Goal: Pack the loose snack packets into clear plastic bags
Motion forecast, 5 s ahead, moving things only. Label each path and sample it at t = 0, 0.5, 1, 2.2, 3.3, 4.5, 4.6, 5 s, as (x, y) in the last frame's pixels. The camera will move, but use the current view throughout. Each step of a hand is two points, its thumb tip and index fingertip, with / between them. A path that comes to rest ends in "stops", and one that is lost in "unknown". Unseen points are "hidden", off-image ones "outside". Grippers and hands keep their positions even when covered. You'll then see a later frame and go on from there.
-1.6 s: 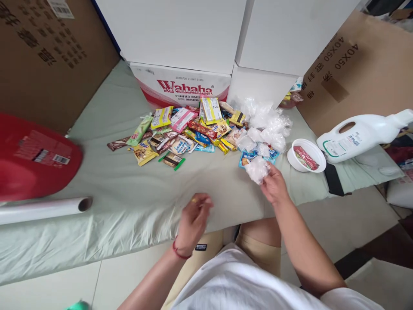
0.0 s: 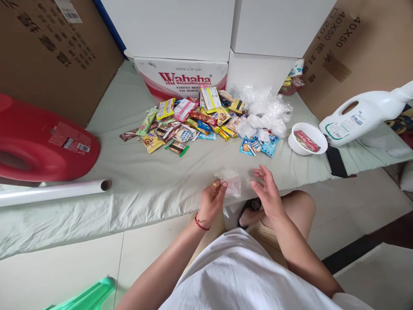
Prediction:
clear plastic bag: (230, 183) (230, 187) (236, 188) (238, 187) (216, 174) (220, 182) stops
left hand: (229, 183)/(221, 195) (213, 182)/(210, 184) (226, 177)/(226, 180) (216, 174)/(216, 178) (177, 144)/(172, 138) (200, 174)/(199, 162) stops
right hand: (250, 181)/(255, 170) (245, 172)/(245, 175) (245, 171)/(244, 173) (257, 164)/(260, 167) (237, 145)/(240, 148) (246, 168)/(242, 166) (239, 149)/(237, 150) (221, 135)/(228, 131)

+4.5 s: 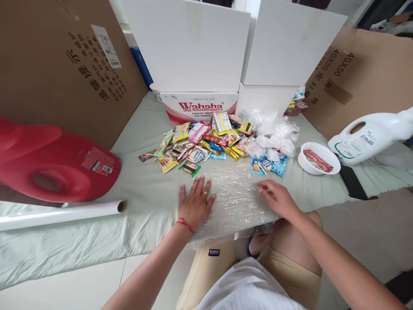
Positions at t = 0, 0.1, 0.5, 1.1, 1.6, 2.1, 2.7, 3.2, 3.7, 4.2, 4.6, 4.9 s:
pair of yellow snack bars: (236, 152) (236, 152) (231, 150) (240, 153) (228, 191) (225, 197) stops
yellow snack bar: hidden hidden hidden hidden hidden (229, 137) (237, 140) (224, 184) stops
yellow snack bar: hidden hidden hidden hidden hidden hidden (208, 146) (208, 146) (208, 146) (207, 146) (208, 146) (220, 173)
right hand: (259, 189)/(254, 186) (251, 169)/(248, 169) (231, 154)/(238, 150) (244, 159)/(247, 151) (234, 197)/(229, 185) (227, 181)/(227, 173) (248, 145)/(245, 142) (237, 185)/(229, 182) (232, 180)/(228, 179) (215, 153)/(217, 149) (218, 152)/(220, 150) (229, 173)/(228, 169)

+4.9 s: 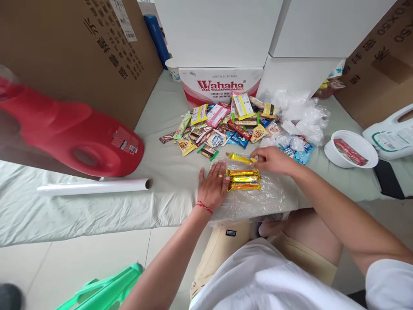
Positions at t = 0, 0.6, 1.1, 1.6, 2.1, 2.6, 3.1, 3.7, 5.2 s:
clear plastic bag: (250, 191) (250, 191) (249, 189) (246, 191) (249, 192) (248, 197) (245, 193) (242, 193) (252, 194)
pair of yellow snack bars: (245, 183) (245, 183) (245, 183) (245, 183) (246, 186) (247, 193) (243, 185) (243, 187) (239, 188)
yellow snack bar: (240, 158) (242, 179) (243, 178) (243, 178) (244, 181) (244, 182) (242, 180) (242, 180) hidden
left hand: (228, 177)/(227, 162) (224, 176)/(225, 164) (216, 168)/(214, 157) (221, 168)/(226, 145) (221, 176)/(235, 171) (230, 195)/(237, 189) (232, 187)/(227, 167) (208, 180)/(203, 171) (227, 178)/(237, 181)
right hand: (250, 160)/(248, 156) (254, 182)/(250, 176) (269, 160)/(266, 160) (253, 161)/(251, 160) (261, 172)/(255, 173) (265, 183)/(254, 182) (252, 190)/(247, 181) (253, 183)/(247, 175) (245, 191)/(244, 176)

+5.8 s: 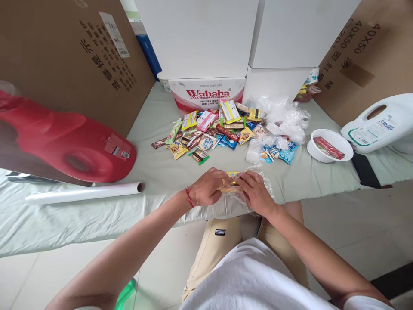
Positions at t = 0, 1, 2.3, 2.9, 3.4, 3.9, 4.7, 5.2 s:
clear plastic bag: (237, 189) (246, 191) (228, 185) (231, 183) (242, 185) (244, 188) (247, 190) (249, 190)
pair of yellow snack bars: (230, 186) (241, 186) (230, 189) (222, 189) (239, 190) (238, 192) (246, 195) (248, 194)
left hand: (218, 192)/(231, 190) (229, 193)/(236, 197) (210, 170)/(202, 168) (210, 171)/(211, 172) (228, 181)/(226, 173) (227, 179)/(227, 183) (243, 187)/(241, 190) (243, 187)/(242, 192)
right hand: (239, 190)/(233, 180) (232, 218)/(226, 216) (227, 174)/(223, 169) (225, 186)/(216, 181) (239, 170)/(230, 167) (250, 190)/(247, 186) (253, 180)/(251, 177) (254, 183)/(256, 182)

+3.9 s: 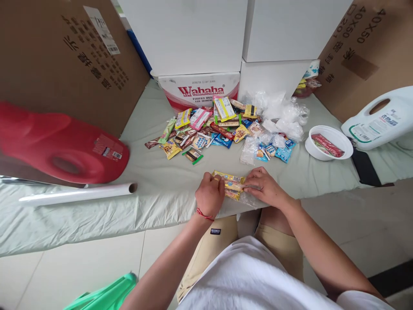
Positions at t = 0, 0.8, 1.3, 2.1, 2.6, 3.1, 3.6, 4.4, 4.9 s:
clear plastic bag: (237, 189) (241, 190) (243, 190) (224, 192) (222, 189) (223, 184) (220, 187) (219, 192) (251, 154)
pair of yellow snack bars: (232, 192) (240, 195) (241, 195) hidden hidden (221, 183) (220, 186) (218, 189) (252, 157)
left hand: (220, 179)/(221, 183) (237, 187)/(235, 190) (236, 187)/(236, 193) (218, 194)/(219, 176) (218, 189)/(220, 184) (229, 194)/(233, 189) (210, 212)/(222, 209) (213, 191)/(222, 182) (185, 189)/(189, 187)
right hand: (244, 190)/(241, 186) (247, 180)/(246, 177) (248, 183)/(251, 182) (225, 196)/(225, 186) (227, 194)/(225, 187) (231, 195)/(224, 180) (223, 200)/(219, 186) (225, 190)/(218, 181) (257, 160)/(255, 155)

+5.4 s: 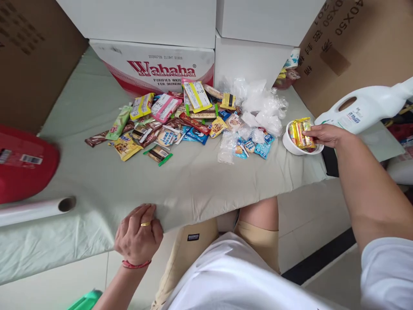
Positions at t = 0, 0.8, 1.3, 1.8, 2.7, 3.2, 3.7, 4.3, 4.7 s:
clear plastic bag: (301, 134) (296, 144) stops
clear plastic bag: (228, 148) (228, 148) (228, 150) (202, 196) (210, 197) (207, 208) (221, 217) (218, 204) (197, 199)
pair of yellow snack bars: (301, 135) (294, 145) stops
white plastic bowl: (303, 139) (293, 142) stops
left hand: (153, 218)/(158, 205) (153, 219)/(157, 206) (153, 219)/(159, 207) (199, 201)/(200, 196) (187, 187)/(187, 196) (195, 191)/(195, 198) (194, 204)/(184, 191) (178, 188)/(186, 198) (159, 178)/(168, 186)
right hand: (304, 132)/(304, 134) (305, 129)/(301, 128) (237, 152)/(228, 148) (202, 192)/(209, 193) (235, 183)/(236, 184) (214, 199)/(209, 192) (218, 182)/(217, 184) (238, 176)/(233, 174) (238, 191)/(236, 185)

